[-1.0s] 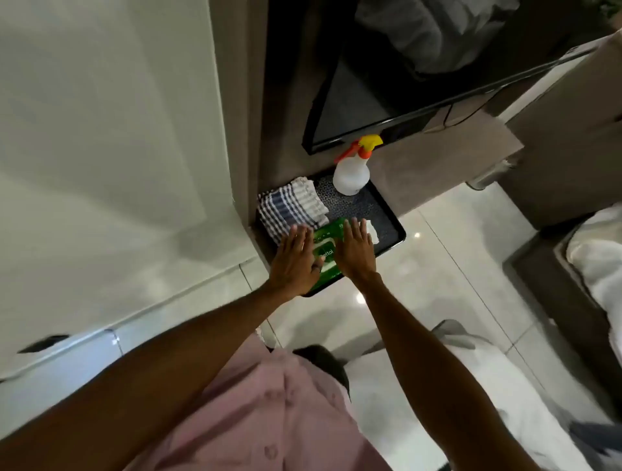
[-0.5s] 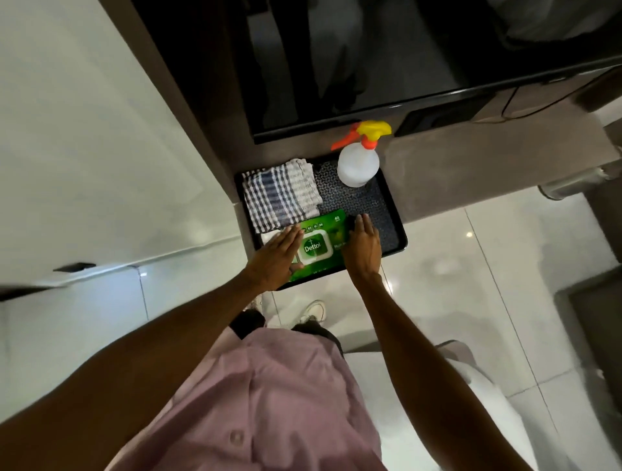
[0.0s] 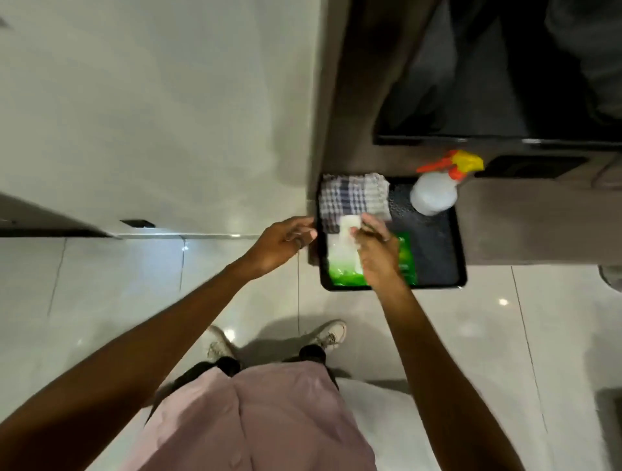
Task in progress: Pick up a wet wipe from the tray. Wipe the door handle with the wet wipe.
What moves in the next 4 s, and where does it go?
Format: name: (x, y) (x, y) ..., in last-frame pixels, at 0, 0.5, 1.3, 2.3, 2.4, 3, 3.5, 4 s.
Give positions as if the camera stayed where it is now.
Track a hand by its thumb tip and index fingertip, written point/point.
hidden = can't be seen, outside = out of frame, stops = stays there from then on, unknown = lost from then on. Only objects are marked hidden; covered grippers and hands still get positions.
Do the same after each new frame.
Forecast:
white wet wipe: (351, 228) outside outside outside outside outside outside outside
left hand: (307, 239)/(312, 223) outside outside outside outside outside outside outside
right hand: (352, 234)/(361, 220) outside outside outside outside outside outside outside

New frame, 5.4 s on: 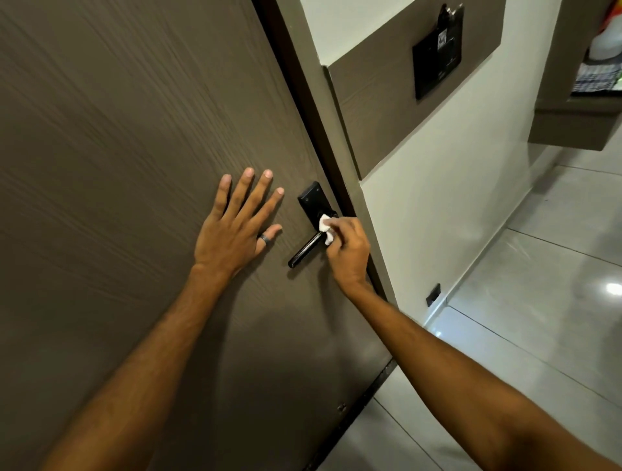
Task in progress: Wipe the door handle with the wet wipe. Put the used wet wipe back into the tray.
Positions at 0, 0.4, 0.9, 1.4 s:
white wet wipe: (326, 228) (311, 262) (503, 160) (606, 74)
left hand: (280, 224)/(278, 182) (275, 219)/(271, 179) (498, 150)/(501, 145) (584, 74)/(589, 76)
right hand: (336, 232)/(331, 224) (316, 260)/(311, 254) (501, 156)/(494, 148) (617, 75)/(613, 70)

